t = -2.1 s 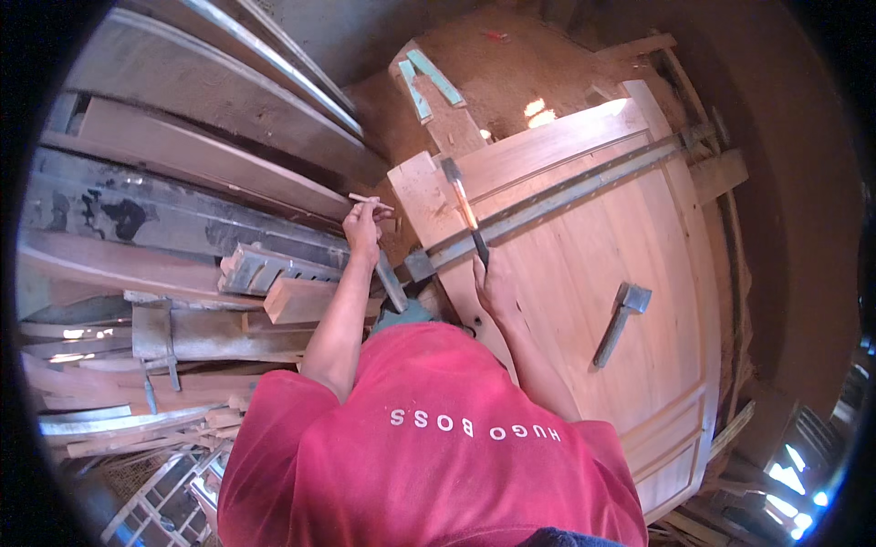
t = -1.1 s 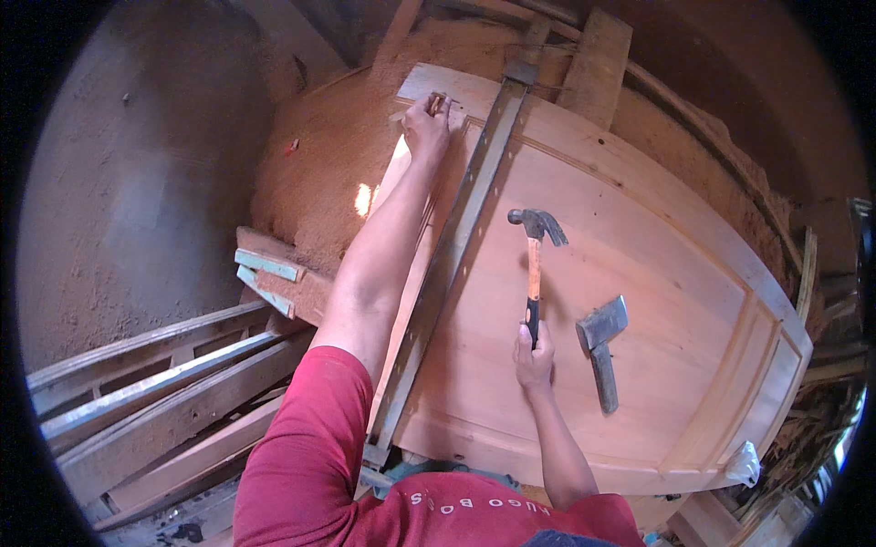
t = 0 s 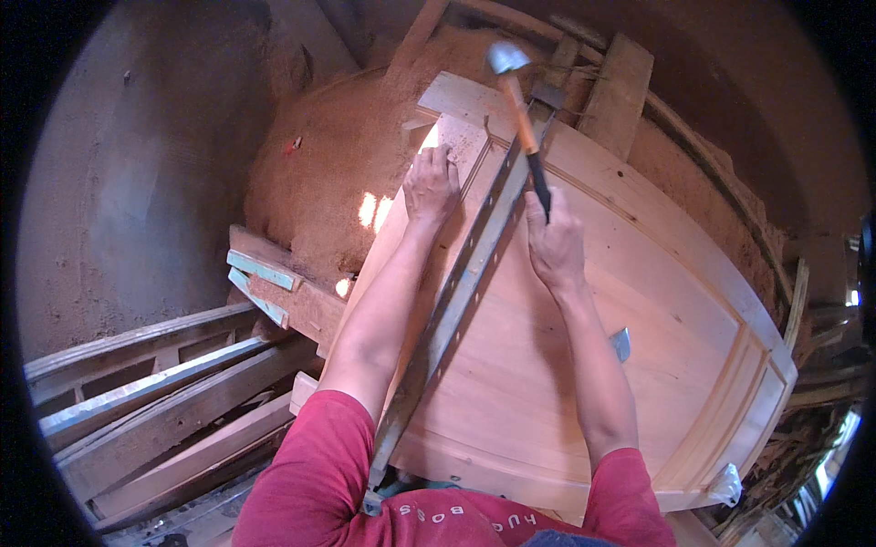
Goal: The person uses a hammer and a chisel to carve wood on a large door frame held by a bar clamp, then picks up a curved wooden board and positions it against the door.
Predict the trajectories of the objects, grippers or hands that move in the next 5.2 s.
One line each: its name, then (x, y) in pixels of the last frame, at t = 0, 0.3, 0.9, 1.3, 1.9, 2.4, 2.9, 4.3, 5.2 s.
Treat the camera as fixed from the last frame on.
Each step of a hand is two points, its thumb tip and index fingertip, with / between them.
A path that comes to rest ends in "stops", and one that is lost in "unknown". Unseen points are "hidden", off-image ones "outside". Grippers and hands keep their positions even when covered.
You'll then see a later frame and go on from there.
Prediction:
claw hammer: (523, 123) (506, 146) (649, 99) (606, 132) (566, 188) (535, 169) (494, 127) (477, 126) (594, 88)
small wooden pegs: hidden hidden hidden (434, 116) (446, 101) (462, 105) hidden hidden hidden
left hand: (450, 164)/(446, 150) (455, 163)/(450, 151) (442, 161)/(440, 145) (438, 123)/(436, 113) (457, 101)/(451, 98) (468, 107)/(465, 99) (443, 139)/(429, 121) (389, 274)/(370, 257) (389, 277)/(370, 259)
right hand: (531, 198)/(540, 193) (530, 204)/(540, 202) (562, 171)/(566, 171) (584, 207)/(583, 211) (558, 250)/(556, 258) (541, 229)/(544, 233) (521, 177)/(534, 182) (469, 182)/(481, 194) (452, 145)/(467, 150)

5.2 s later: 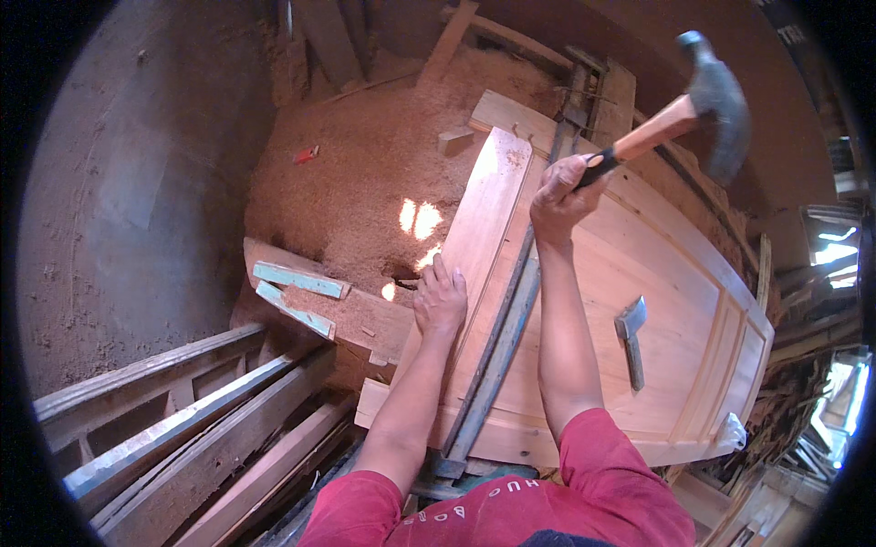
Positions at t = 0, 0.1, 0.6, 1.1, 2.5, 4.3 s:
claw hammer: (657, 129) (560, 132) (534, 150) (544, 133) (546, 132) (563, 382)
left hand: (456, 272)/(433, 257) (466, 272)/(444, 256) (463, 268)/(440, 253) (455, 271)/(433, 256) (458, 270)/(436, 254) (410, 456)/(415, 450)
right hand: (565, 156)/(558, 160) (539, 180)/(545, 185) (531, 176)/(538, 183) (525, 166)/(534, 170) (525, 172)/(534, 174) (378, 430)/(360, 420)

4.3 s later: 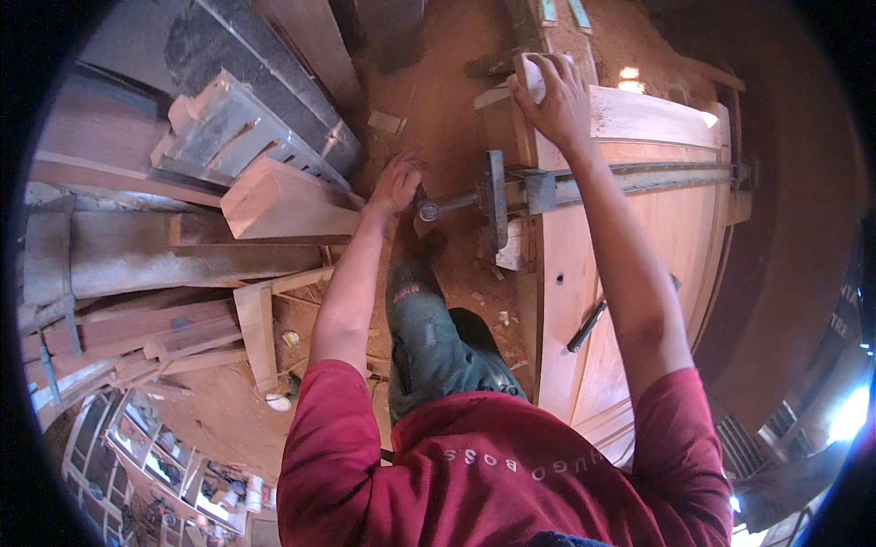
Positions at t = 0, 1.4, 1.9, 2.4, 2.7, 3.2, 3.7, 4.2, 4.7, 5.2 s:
long metal bar clamp: (623, 179) (623, 179) (623, 179) (623, 179) (623, 179) (623, 179) (623, 179) (623, 179) (623, 179) (682, 172)
short wooden block: hidden hidden hidden (531, 250) (488, 308) (347, 391) hidden hidden hidden hidden
left hand: (418, 172)/(420, 179) (393, 125)/(404, 129) (408, 238)/(441, 257) (392, 263)/(399, 261) (452, 340)/(456, 319) (358, 393)/(360, 390) (332, 447)/(328, 440) (355, 368)/(354, 361) (499, 246)/(494, 225) (621, 198)/(640, 160)
right hand: (520, 88)/(533, 60) (495, 86)/(498, 86) (522, 71)/(528, 61) (597, 261)/(582, 257) (516, 330)/(516, 316) (451, 404)/(451, 386) (472, 386)/(480, 369) (500, 361)/(499, 349) (632, 300)/(626, 292) (714, 240)/(714, 240)

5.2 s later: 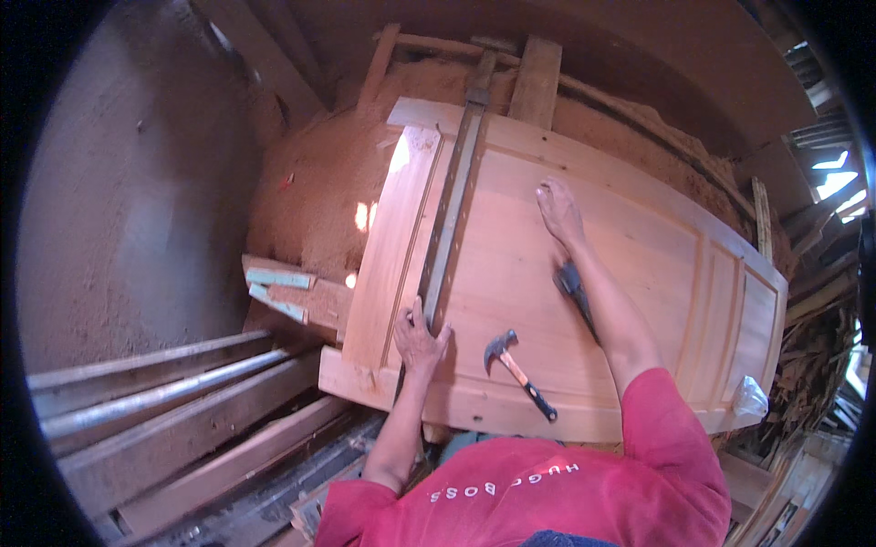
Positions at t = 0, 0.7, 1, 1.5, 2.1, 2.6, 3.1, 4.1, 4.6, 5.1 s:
long metal bar clamp: (450, 219) (455, 201) (457, 205) (457, 204) (450, 199) (441, 215) (453, 219) outside outside outside
flat metal file: hidden hidden hidden hidden (567, 111) (482, 288) (488, 289) outside outside outside
left hand: (446, 328)/(414, 302) (437, 328)/(409, 309) (441, 325)/(414, 305) (441, 326)/(416, 301) (437, 325)/(410, 298) (441, 319)/(424, 297) (455, 319)/(426, 293) outside outside unknown
right hand: (538, 193)/(544, 184) (487, 115)/(495, 123) (490, 116)/(500, 121) (497, 111)/(505, 117) (581, 120)/(578, 127) (488, 258)/(483, 263) (449, 231)/(454, 239) outside outside outside

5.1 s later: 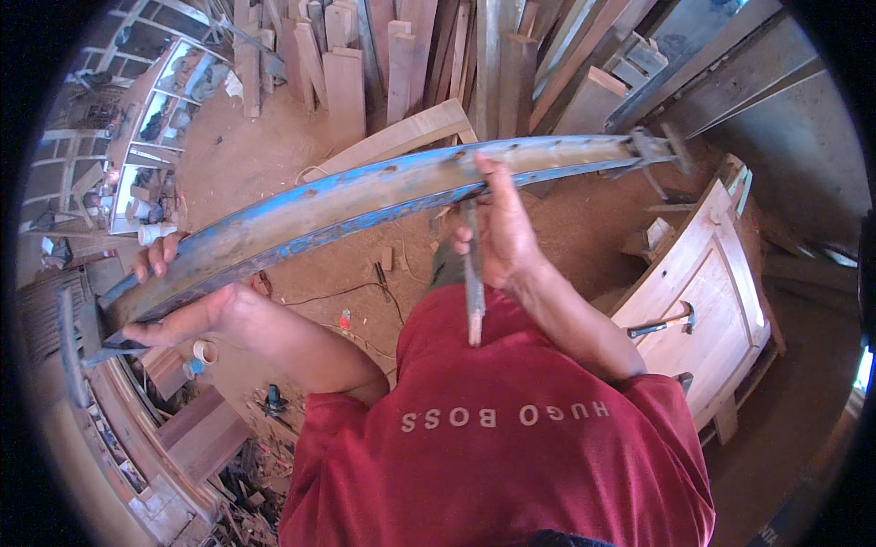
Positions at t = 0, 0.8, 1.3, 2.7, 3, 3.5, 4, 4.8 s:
long metal bar clamp: (376, 194) (222, 166) (194, 101) (232, 38) (252, 29) (306, 4) (336, 47) (336, 47)
flat metal file: (472, 273) (519, 236) (524, 312) hidden (426, 307) (407, 293) (391, 281) hidden
left hand: (127, 348)/(130, 274) (125, 179)/(133, 157) (155, 88)/(155, 89) (233, 22)/(226, 24) (259, 11)/(255, 13) outside (363, 136)/(363, 136) (508, 254)/(518, 254)
right hand: (489, 150)/(455, 180) (535, 171)/(522, 168) (560, 277)/(553, 279) (491, 252)/(501, 259) (478, 240)/(483, 252) (460, 264)/(462, 277) (434, 258)/(453, 254) (335, 294)/(336, 296)

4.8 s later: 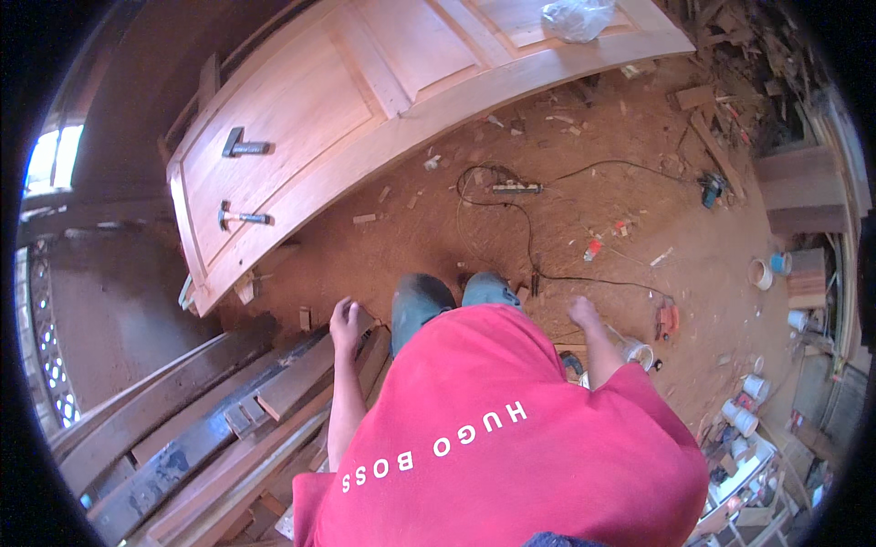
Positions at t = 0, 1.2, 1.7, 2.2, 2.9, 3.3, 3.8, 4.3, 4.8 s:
clear plastic bag: (576, 18) (569, 2) (560, 23) outside (765, 118) (774, 202) (766, 227) (761, 228) (767, 233)
left hand: (354, 307)/(347, 301) (595, 9)/outside (578, 23)/outside outside (779, 106)/(773, 103) (787, 193)/(782, 190) (770, 226)/(766, 223) (764, 224)/(761, 220) (788, 235)/(785, 231)
right hand: (569, 308)/(571, 302) (556, 278)/(558, 278) (675, 251)/(671, 255) (680, 250)/(677, 255) (723, 271)/(720, 274) (759, 304)/(756, 307) (750, 328)/(749, 329) (763, 347)/(762, 346) (784, 323)/(781, 326)

